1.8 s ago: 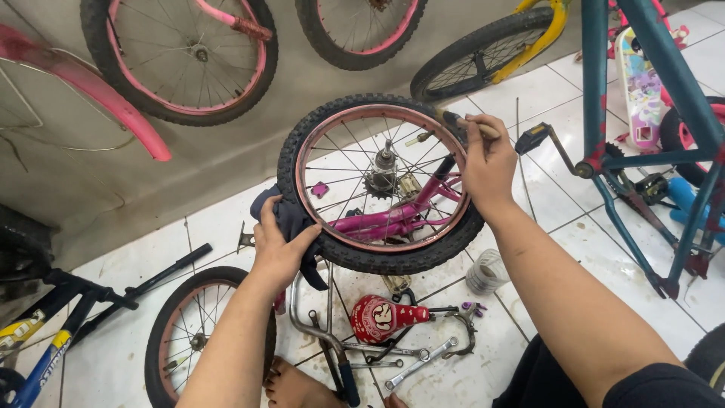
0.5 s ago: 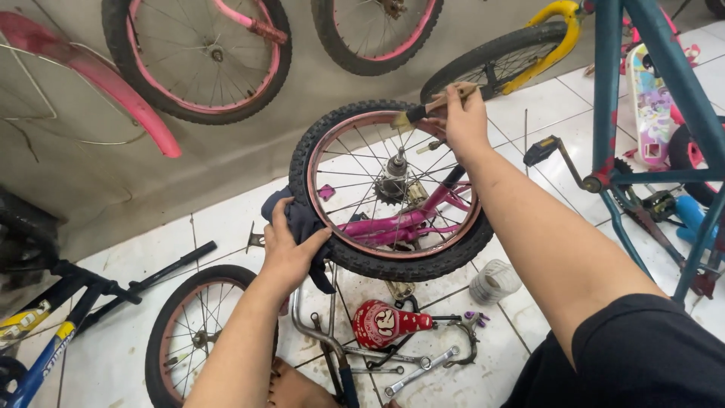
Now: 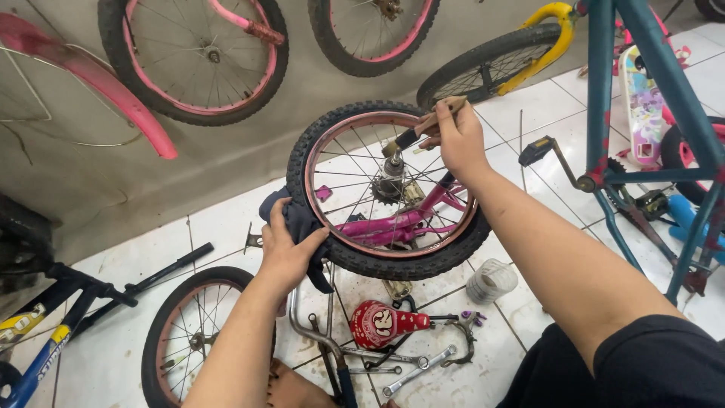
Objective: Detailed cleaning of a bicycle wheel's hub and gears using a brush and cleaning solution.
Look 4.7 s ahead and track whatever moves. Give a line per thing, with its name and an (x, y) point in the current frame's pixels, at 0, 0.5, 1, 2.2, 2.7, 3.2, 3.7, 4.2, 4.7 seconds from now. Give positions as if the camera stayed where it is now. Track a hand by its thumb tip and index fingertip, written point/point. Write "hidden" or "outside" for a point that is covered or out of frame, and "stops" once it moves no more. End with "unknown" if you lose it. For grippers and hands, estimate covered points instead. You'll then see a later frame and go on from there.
wooden-handled paintbrush: (421, 127) (426, 125) (452, 126) (456, 169) (456, 170) (460, 175) (462, 174) (461, 170) (409, 179)
right hand: (442, 102)/(437, 110) (446, 98)/(444, 106) (464, 111)/(463, 116) (483, 155)/(479, 155) (477, 158)/(473, 160) (475, 168)/(473, 168) (477, 169)/(476, 170) (470, 169)/(468, 170) (404, 183)/(402, 181)

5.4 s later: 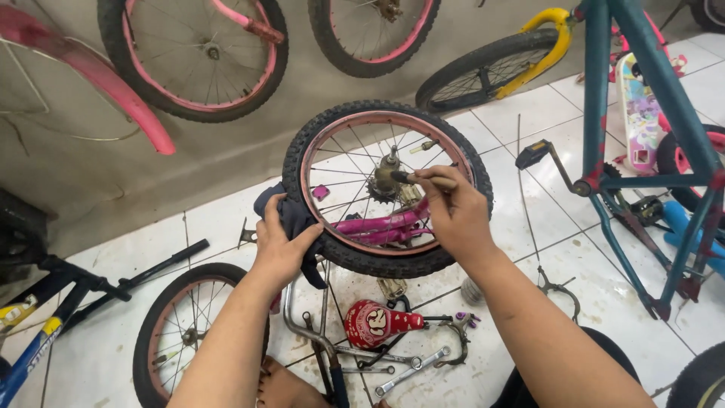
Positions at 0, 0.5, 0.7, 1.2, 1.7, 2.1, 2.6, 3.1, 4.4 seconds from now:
wooden-handled paintbrush: (419, 179) (425, 175) (442, 170) (440, 162) (420, 168) (449, 157) (440, 156) (444, 155) (404, 189)
right hand: (420, 180)/(419, 181) (436, 169)/(435, 169) (463, 162)/(462, 161) (462, 152)/(460, 152) (430, 167)/(429, 171) (463, 155)/(459, 158) (463, 145)/(463, 145) (471, 142)/(470, 144) (410, 189)/(406, 191)

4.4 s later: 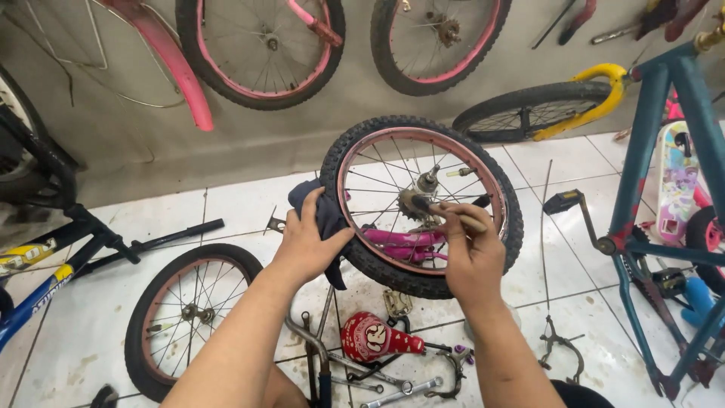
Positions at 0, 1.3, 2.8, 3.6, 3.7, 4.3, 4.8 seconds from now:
wooden-handled paintbrush: (444, 212) (445, 234) (533, 246) (516, 153) (513, 150) (494, 156) (475, 154)
right hand: (451, 213)/(446, 214) (473, 226)/(457, 226) (565, 230)/(553, 233) (526, 144)/(525, 146) (523, 145)/(522, 145) (492, 151)/(493, 150) (490, 147)/(483, 147)

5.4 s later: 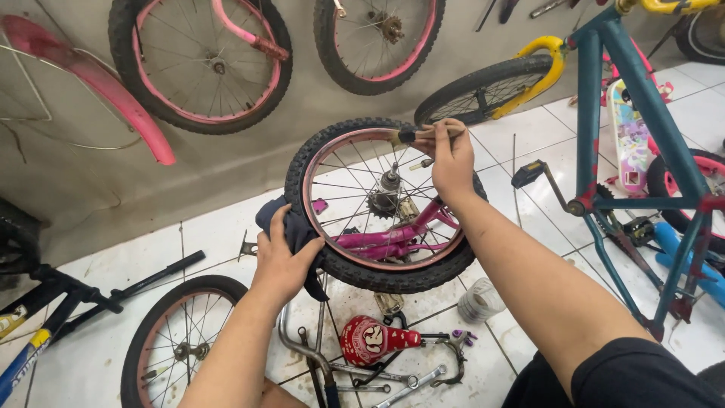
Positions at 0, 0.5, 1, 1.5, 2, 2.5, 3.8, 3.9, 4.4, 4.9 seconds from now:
wooden-handled paintbrush: (425, 135) (399, 138) (398, 143) (377, 123) (387, 129) (371, 115) (345, 135) (356, 146) (363, 142) (349, 154)
right hand: (444, 123)/(436, 124) (404, 111)/(404, 121) (397, 109)/(395, 125) (390, 99)/(383, 109) (390, 87)/(388, 103) (374, 96)/(370, 101) (348, 117)/(346, 121) (349, 121)/(350, 128) (365, 112)/(358, 120) (339, 139)/(344, 146)

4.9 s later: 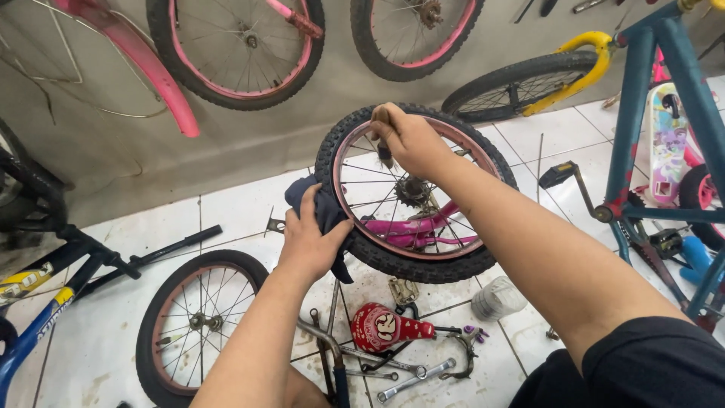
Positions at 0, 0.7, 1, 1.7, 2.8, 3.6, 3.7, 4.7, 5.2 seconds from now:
wooden-handled paintbrush: (383, 138) (378, 139) (384, 147) (372, 137) (385, 157) (383, 153) (384, 135) (487, 172) (460, 181)
right hand: (375, 122)/(379, 130) (375, 126)/(375, 130) (371, 126)/(377, 137) (383, 108)/(375, 119) (367, 132)/(374, 143) (371, 133)/(375, 137) (384, 120)/(384, 126) (505, 160)/(503, 163) (477, 168)/(471, 169)

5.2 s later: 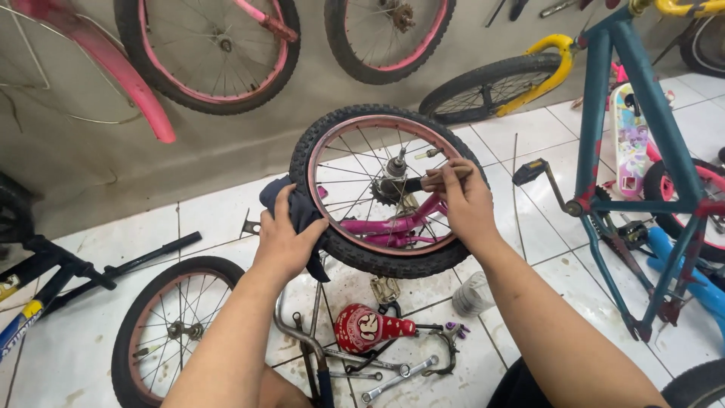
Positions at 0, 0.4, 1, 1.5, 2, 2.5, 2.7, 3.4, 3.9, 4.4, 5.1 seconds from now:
small bicycle wheel with pink rim and sprocket: (390, 189) (390, 190) (389, 188) (390, 189) (393, 188) (393, 189) (388, 188) (379, 186) (369, 186) (362, 188) (361, 188)
wooden-handled paintbrush: (431, 180) (430, 193) (432, 185) (426, 188) (426, 196) (509, 206) (567, 232) (498, 289) (488, 289) (492, 290) (497, 289)
dark navy rag: (299, 211) (299, 211) (298, 211) (300, 211) (299, 211) (299, 211) (296, 214) (291, 216) (285, 216) (279, 217) (277, 218)
left hand: (330, 223)/(293, 188) (330, 224)/(294, 189) (329, 224)/(293, 188) (331, 225)/(294, 189) (330, 223)/(294, 189) (330, 225)/(293, 188) (323, 222)/(293, 190) (315, 223)/(286, 190) (306, 221)/(282, 189) (299, 224)/(281, 190) (299, 224)/(276, 190)
right hand: (445, 166)/(440, 168) (438, 187)/(432, 191) (443, 179)/(440, 182) (436, 194)/(434, 192) (427, 202)/(425, 204) (555, 214)/(541, 215) (622, 251)/(604, 247) (501, 290)/(501, 286) (476, 289)/(472, 282) (481, 285)/(481, 281) (484, 282)/(484, 279)

